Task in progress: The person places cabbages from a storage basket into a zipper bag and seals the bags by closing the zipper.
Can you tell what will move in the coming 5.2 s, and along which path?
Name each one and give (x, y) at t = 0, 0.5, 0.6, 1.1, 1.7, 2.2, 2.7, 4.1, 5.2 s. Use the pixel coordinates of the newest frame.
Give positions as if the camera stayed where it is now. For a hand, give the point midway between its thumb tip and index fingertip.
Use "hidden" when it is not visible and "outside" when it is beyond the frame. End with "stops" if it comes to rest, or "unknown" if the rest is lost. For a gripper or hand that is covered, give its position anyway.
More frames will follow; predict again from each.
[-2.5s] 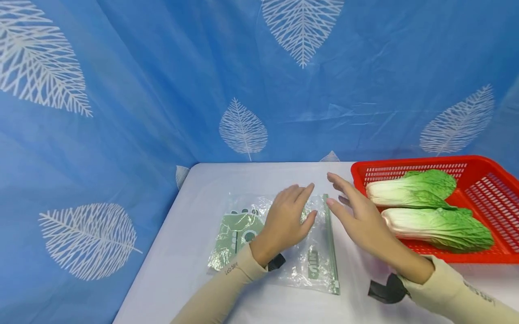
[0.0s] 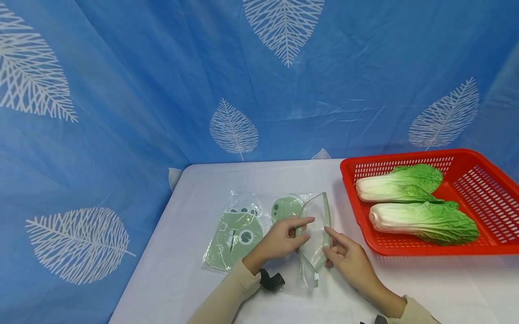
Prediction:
left hand: (316, 230) (310, 222) (309, 221) (305, 218) (309, 224) (312, 226) (308, 224) stops
right hand: (325, 240) (325, 236) (326, 235) (326, 235) (329, 234) (331, 233) (341, 244) (384, 209) (380, 216)

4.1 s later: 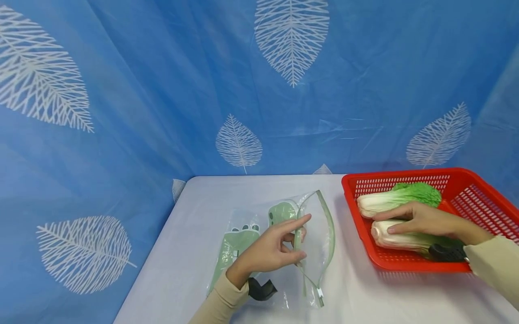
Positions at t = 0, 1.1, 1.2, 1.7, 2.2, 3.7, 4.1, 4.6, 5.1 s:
clear zipper bag with green print: (272, 250) (272, 251) (272, 251) (270, 251) (271, 252) (259, 243) stops
napa cabbage: (422, 238) (421, 239) (421, 238) (418, 236) (417, 229) (332, 257) (330, 273) (326, 273) (324, 271)
left hand: (311, 236) (312, 237) (312, 237) (313, 239) (314, 240) (298, 231) (302, 238) stops
right hand: (385, 224) (381, 232) (380, 231) (382, 225) (385, 209) (314, 222) (308, 240) (315, 254) (330, 270)

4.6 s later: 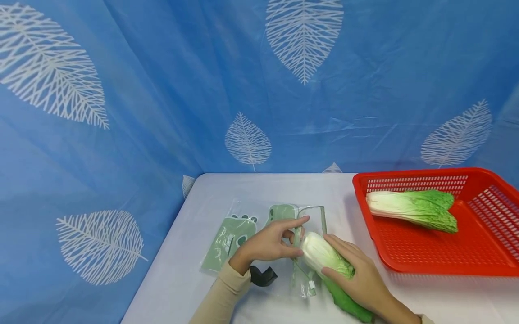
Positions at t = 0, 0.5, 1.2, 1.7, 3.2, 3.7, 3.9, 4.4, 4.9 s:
clear zipper bag with green print: (264, 245) (265, 243) (265, 243) (264, 243) (249, 237) (251, 240) (248, 238) (248, 240) (263, 236)
napa cabbage: (337, 273) (334, 271) (336, 268) (327, 276) (295, 253) (296, 250) (291, 251) (285, 250) (287, 236)
left hand: (309, 235) (310, 237) (309, 236) (309, 239) (301, 228) (301, 229) (303, 230) (303, 229) (296, 219)
right hand: (325, 253) (340, 270) (346, 263) (332, 275) (300, 240) (321, 255) (316, 255) (306, 248) (313, 227)

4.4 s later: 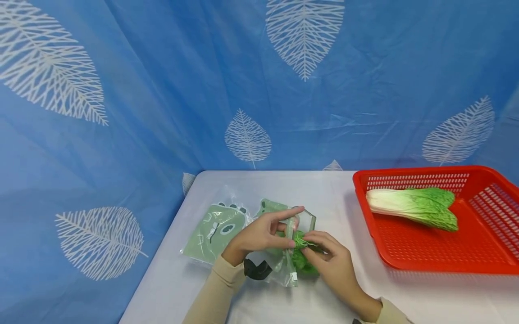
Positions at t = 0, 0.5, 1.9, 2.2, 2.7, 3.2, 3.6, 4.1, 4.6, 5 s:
clear zipper bag with green print: (247, 237) (262, 234) (268, 238) (273, 238) (291, 198) (298, 177) (285, 182) (249, 191) (278, 214) (281, 223)
napa cabbage: (284, 248) (286, 233) (287, 235) (287, 232) (290, 190) (291, 198) (280, 201) (240, 206) (265, 223) (262, 226)
left hand: (302, 226) (295, 217) (284, 208) (283, 208) (262, 173) (275, 148) (262, 151) (240, 158) (309, 189) (320, 200)
right hand: (305, 246) (312, 225) (319, 225) (312, 216) (312, 155) (327, 124) (315, 133) (288, 160) (330, 199) (346, 203)

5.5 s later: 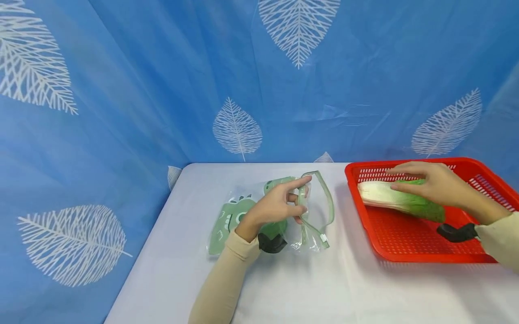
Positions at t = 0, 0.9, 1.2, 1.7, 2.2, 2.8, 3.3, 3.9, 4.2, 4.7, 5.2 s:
clear zipper bag with green print: (270, 214) (271, 215) (271, 215) (271, 216) (272, 216) (271, 215) (271, 218) (265, 216) (263, 216) (260, 221) (258, 223)
napa cabbage: (401, 198) (404, 198) (404, 198) (407, 202) (410, 185) (382, 177) (331, 191) (328, 215) (322, 238) (314, 242) (312, 239)
left hand: (312, 194) (309, 192) (310, 192) (310, 194) (309, 193) (306, 191) (289, 182) (280, 182) (281, 186) (290, 193) (300, 203)
right hand: (393, 183) (393, 190) (392, 190) (393, 192) (401, 173) (375, 163) (327, 176) (324, 193) (322, 213) (309, 223) (307, 223)

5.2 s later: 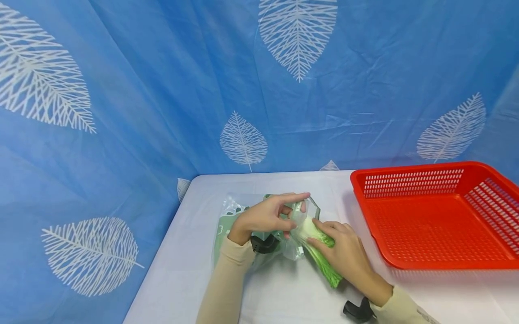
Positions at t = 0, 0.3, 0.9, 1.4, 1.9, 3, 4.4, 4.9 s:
clear zipper bag with green print: (264, 232) (264, 232) (264, 232) (265, 233) (266, 231) (269, 215) (287, 210) (286, 186)
napa cabbage: hidden hidden hidden hidden hidden hidden (282, 242) (286, 220)
napa cabbage: (318, 248) (318, 246) (318, 243) (319, 239) (317, 233) (297, 211) (292, 173) (287, 162)
left hand: (305, 211) (306, 210) (306, 209) (306, 210) (305, 210) (275, 179) (273, 157) (261, 138)
right hand: (314, 232) (321, 233) (323, 254) (329, 247) (324, 239) (329, 198) (315, 166) (309, 128)

